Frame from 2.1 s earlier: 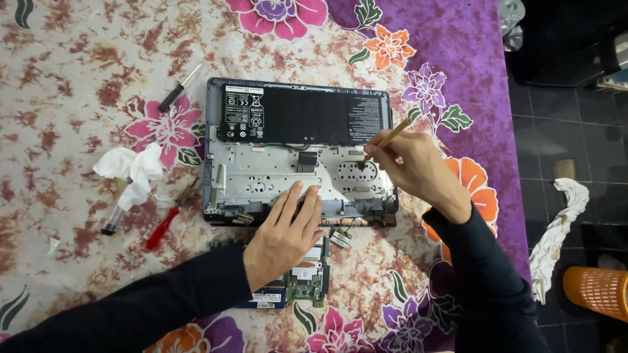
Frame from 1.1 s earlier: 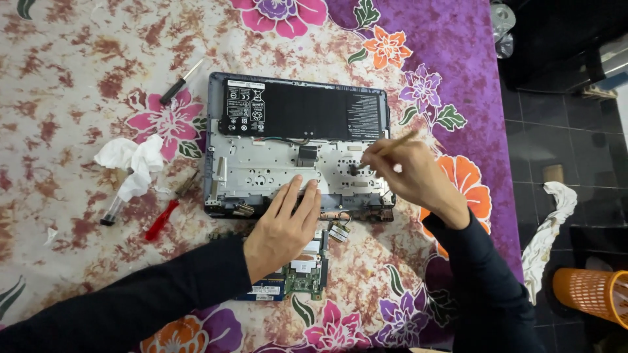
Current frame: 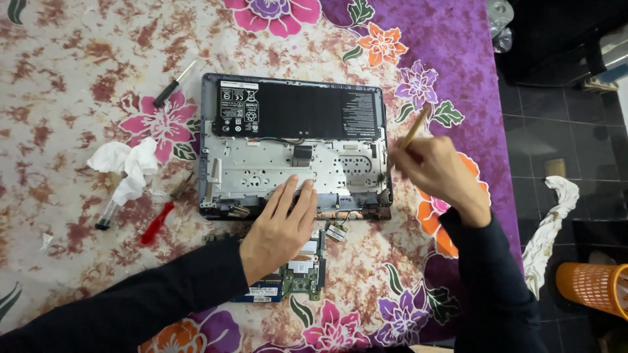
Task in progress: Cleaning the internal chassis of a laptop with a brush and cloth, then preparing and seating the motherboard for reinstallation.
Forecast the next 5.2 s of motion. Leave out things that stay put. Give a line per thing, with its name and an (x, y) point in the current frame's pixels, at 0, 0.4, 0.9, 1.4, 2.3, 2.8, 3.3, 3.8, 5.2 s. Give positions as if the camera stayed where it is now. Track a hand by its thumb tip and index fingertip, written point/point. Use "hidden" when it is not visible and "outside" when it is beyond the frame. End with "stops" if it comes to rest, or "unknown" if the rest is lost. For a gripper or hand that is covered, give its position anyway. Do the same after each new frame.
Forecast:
wooden-handled paintbrush: (405, 141) (419, 129) (417, 133) (408, 136) (369, 187) (364, 196) (359, 191) (298, 239) (366, 117)
green laptop motherboard: (290, 271) (290, 271) (290, 271) (290, 271) (290, 271) (290, 271) (290, 271) (265, 273) (299, 182)
left hand: (316, 219)/(315, 194) (316, 218)/(316, 193) (316, 218)/(316, 193) (316, 218)/(316, 194) (310, 216)/(313, 194) (231, 277)/(221, 237) (247, 294)/(246, 230) (246, 301)/(252, 226) (249, 127)/(248, 128)
right hand: (390, 152)/(398, 168) (398, 135)/(402, 154) (397, 144)/(402, 163) (392, 146)/(403, 166) (346, 195)/(346, 199) (344, 199)/(344, 195) (353, 195)/(338, 192) (289, 246)/(278, 242) (320, 136)/(336, 130)

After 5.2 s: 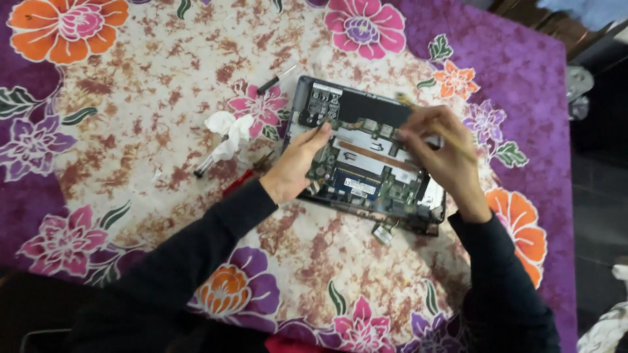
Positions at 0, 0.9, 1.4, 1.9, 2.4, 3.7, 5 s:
wooden-handled paintbrush: (438, 127) (360, 172) (383, 162) (368, 168) (406, 150) (379, 117) (363, 124)
green laptop motherboard: (369, 168) (353, 139) (344, 130) (339, 126) (337, 126) (340, 142) (340, 147)
left hand: (338, 116)/(327, 124) (304, 118)/(310, 133) (287, 130)/(293, 137) (278, 126)/(291, 133) (274, 122)/(284, 137) (326, 150)/(298, 136) (329, 156)/(323, 135)
right hand: (393, 137)/(407, 135) (348, 164)/(340, 157) (374, 149)/(359, 143) (349, 163)/(338, 164) (380, 135)/(372, 132) (347, 121)/(338, 123) (333, 130)/(323, 134)

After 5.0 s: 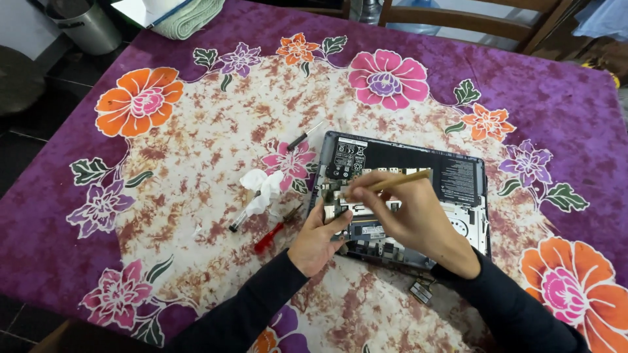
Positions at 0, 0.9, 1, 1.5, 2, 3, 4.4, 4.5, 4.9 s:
wooden-handled paintbrush: (385, 184) (388, 183) (383, 186) (395, 177) (410, 166) (425, 153) (490, 153) (471, 167) (443, 194)
green laptop motherboard: (365, 204) (364, 206) (366, 206) (366, 206) (368, 205) (370, 205) (366, 179) (367, 176) (365, 181)
left hand: (356, 211)/(349, 189) (358, 212)/(350, 187) (356, 212)/(348, 188) (358, 213)/(350, 188) (356, 214)/(350, 191) (352, 216)/(349, 197) (350, 183)/(340, 162) (350, 180)/(338, 156) (341, 195)/(346, 158)
right hand: (355, 191)/(345, 195) (361, 184)/(348, 182) (359, 187)/(348, 184) (371, 180)/(363, 179) (383, 166)/(376, 167) (398, 165)/(398, 174) (458, 149)/(448, 153) (451, 164)/(439, 163) (427, 183)/(419, 172)

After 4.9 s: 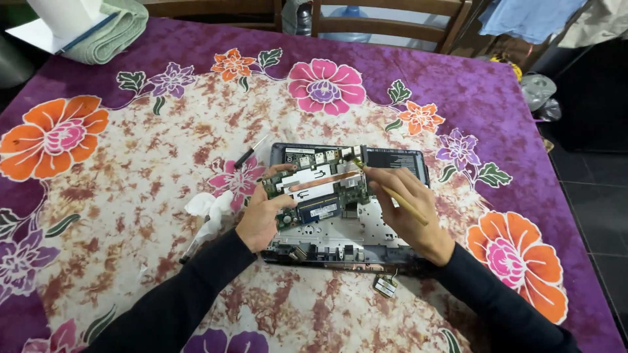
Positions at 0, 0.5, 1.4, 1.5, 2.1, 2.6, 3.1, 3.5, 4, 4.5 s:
wooden-handled paintbrush: (388, 189) (382, 193) (420, 160) (418, 157) (412, 155) (414, 157) (395, 187) (394, 210) (395, 200) (369, 197)
green laptop motherboard: (317, 187) (318, 190) (321, 203) stops
left hand: (295, 205)/(295, 167) (293, 206)/(295, 181) (288, 211)/(278, 206) (289, 210)/(276, 203) (289, 211)/(282, 203) (292, 209)/(285, 201) (292, 208)/(285, 202) (292, 207)/(284, 200) (294, 206)/(293, 186) (295, 209)/(302, 173)
right hand: (372, 181)/(363, 171) (372, 185)/(362, 178) (398, 162)/(389, 170) (396, 161)/(388, 169) (393, 159)/(387, 169) (394, 165)/(387, 174) (370, 195)/(363, 199) (370, 206)/(364, 209) (377, 194)/(370, 197) (338, 197)/(333, 201)

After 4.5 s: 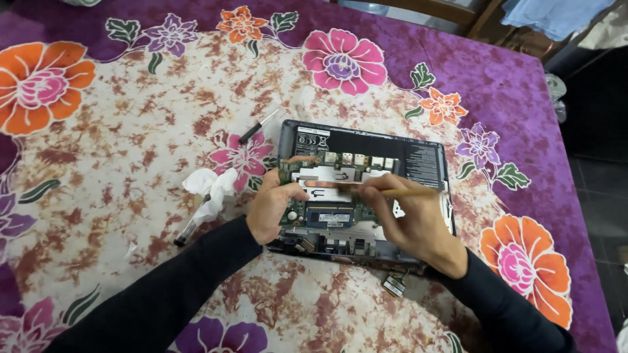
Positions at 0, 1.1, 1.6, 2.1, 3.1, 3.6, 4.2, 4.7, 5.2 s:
wooden-handled paintbrush: (397, 192) (361, 188) (363, 195) (360, 204) (367, 195) (361, 214) (385, 184) (409, 179) (380, 200)
left hand: (307, 196)/(318, 157) (314, 199)/(324, 162) (315, 198)/(323, 163) (315, 198)/(325, 164) (313, 199)/(322, 171) (305, 168)/(321, 159) (302, 167)/(318, 162) (303, 167)/(319, 161) (307, 168)/(324, 160)
right hand: (362, 188)/(355, 193) (328, 184)/(316, 182) (334, 184)/(320, 183) (332, 198)/(320, 199) (353, 196)/(351, 203) (333, 206)/(322, 206) (362, 190)/(359, 194) (376, 174)/(367, 176) (355, 185)/(340, 177)

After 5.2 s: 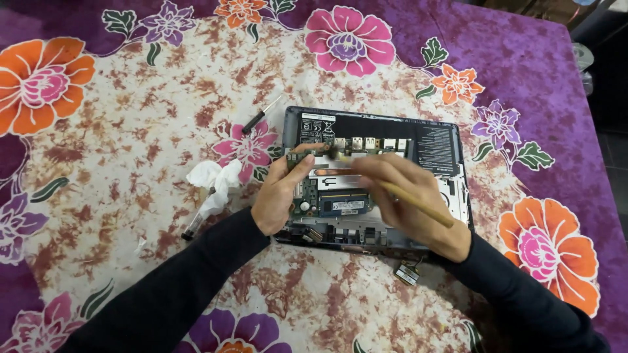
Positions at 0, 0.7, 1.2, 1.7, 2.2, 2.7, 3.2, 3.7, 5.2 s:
wooden-handled paintbrush: (391, 187) (400, 176) (399, 170) (414, 162) (430, 160) (442, 158) (471, 148) (460, 89) (442, 93)
green laptop motherboard: (347, 177) (346, 178) (346, 178) (346, 178) (347, 181) (348, 180) (348, 182) (357, 186) (359, 194)
left hand: (313, 157)/(331, 147) (310, 155)/(328, 147) (310, 156)/(327, 146) (312, 157)/(328, 146) (311, 158)/(328, 147) (311, 158)/(327, 148) (311, 159)/(327, 149) (317, 166)/(334, 152) (320, 168)/(340, 156)
right hand: (364, 172)/(347, 165) (371, 164)/(359, 162) (366, 160)/(353, 158) (377, 158)/(366, 159) (390, 153)/(380, 157) (405, 151)/(395, 152) (430, 136)/(416, 137) (447, 88)/(424, 116) (428, 113)/(414, 137)

